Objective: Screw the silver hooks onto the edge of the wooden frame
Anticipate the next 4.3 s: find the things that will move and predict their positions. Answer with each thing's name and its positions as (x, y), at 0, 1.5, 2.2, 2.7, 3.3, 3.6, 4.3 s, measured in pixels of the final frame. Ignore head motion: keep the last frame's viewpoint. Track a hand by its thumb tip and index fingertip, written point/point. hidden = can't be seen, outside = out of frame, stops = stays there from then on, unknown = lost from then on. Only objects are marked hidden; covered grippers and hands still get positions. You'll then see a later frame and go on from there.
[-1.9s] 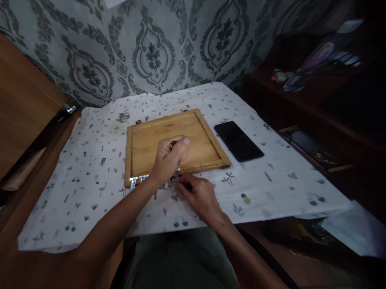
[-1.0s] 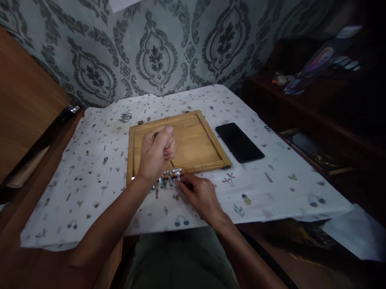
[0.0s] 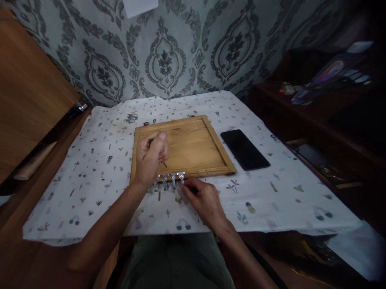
yellow and black screwdriver: (154, 148) (145, 150) (143, 150) (137, 150) (135, 151) stops
left hand: (171, 130)/(157, 154) (160, 134)/(153, 159) (158, 135)/(150, 160) (150, 134)/(144, 159) (147, 134)/(141, 160) (146, 134)/(140, 161) (145, 137)/(140, 162)

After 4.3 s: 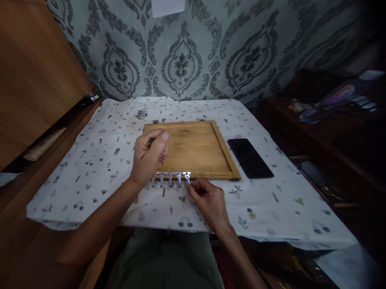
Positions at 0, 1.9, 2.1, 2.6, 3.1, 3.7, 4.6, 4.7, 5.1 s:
yellow and black screwdriver: (154, 145) (198, 152) stops
silver metal hook: hidden hidden hidden (140, 114) (140, 115) (187, 139) (203, 179) (202, 179) (200, 178)
left hand: (168, 132)/(158, 155) (140, 117)/(137, 113) (140, 119)/(137, 116) (140, 119)/(138, 115) (142, 118)/(141, 119) (183, 136)/(178, 133) (196, 166)/(196, 170) (194, 167)/(196, 170) (193, 170)/(193, 173)
right hand: (188, 183)/(190, 191) (194, 149)/(192, 151) (194, 149)/(193, 150) (195, 150)/(193, 151) (195, 150)/(193, 150) (197, 149)/(192, 142) (203, 182)/(204, 193) (202, 182)/(202, 192) (199, 182)/(198, 191)

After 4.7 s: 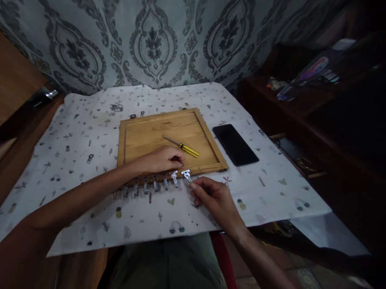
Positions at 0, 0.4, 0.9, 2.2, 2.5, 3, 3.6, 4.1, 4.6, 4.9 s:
left hand: (179, 165)/(181, 168) (179, 167)/(179, 171) (178, 168)/(179, 171) (180, 166)/(175, 171) (183, 189)/(174, 176) (189, 190)/(178, 176) (187, 187)/(180, 174) (186, 189)/(182, 174) stops
right hand: (189, 182)/(191, 192) (186, 181)/(186, 191) (184, 182)/(184, 191) (183, 182)/(184, 191) (182, 181)/(184, 191) (185, 180)/(185, 191) (199, 177)/(191, 174) (202, 178)/(188, 163) (204, 182)/(194, 159) (204, 183)/(192, 160)

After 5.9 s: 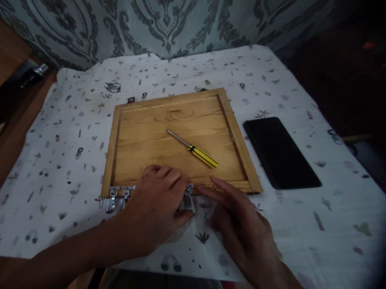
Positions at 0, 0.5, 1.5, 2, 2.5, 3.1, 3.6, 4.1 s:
yellow and black screwdriver: (192, 149) (192, 149) (193, 150) (244, 155) hidden (267, 199) (265, 192) (268, 200)
right hand: (220, 206)/(210, 179) (218, 192)/(201, 177) (212, 161)/(207, 158) (284, 157)/(265, 147) unknown

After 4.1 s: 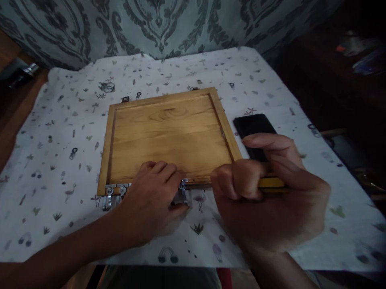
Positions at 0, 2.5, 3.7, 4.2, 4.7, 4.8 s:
yellow and black screwdriver: (250, 183) (239, 190) (226, 219) (232, 220) stops
left hand: (184, 203)/(182, 182) (188, 195)/(178, 180) (190, 205)/(178, 185) (190, 202)/(176, 189) (193, 204)/(175, 189) (193, 204)/(175, 189)
right hand: (257, 152)/(254, 149) (258, 158)/(235, 168) (236, 159)/(219, 170) (237, 163)/(218, 174) (236, 162)/(215, 175) (237, 163)/(214, 174)

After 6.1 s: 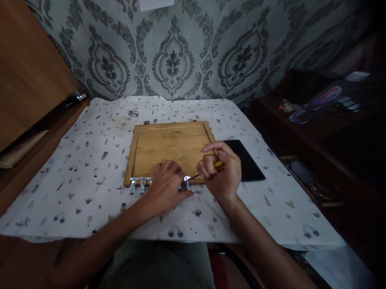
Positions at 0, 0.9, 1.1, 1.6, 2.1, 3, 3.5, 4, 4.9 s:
yellow and black screwdriver: (211, 168) (214, 165) (215, 164) (214, 155) (212, 151) (213, 163) stops
left hand: (195, 192)/(184, 182) (195, 196)/(183, 183) (195, 195)/(184, 182) (195, 192)/(187, 179) (195, 188)/(187, 178) (189, 199)/(178, 177) (187, 195)/(178, 181) (187, 192)/(179, 182) (136, 155)/(138, 155)
right hand: (213, 149)/(206, 153) (217, 148)/(210, 153) (222, 148)/(212, 153) (227, 147)/(215, 149) (226, 142)/(214, 146) (222, 148)/(213, 152) (222, 147)/(212, 153) (222, 147)/(212, 153) (214, 147)/(208, 152)

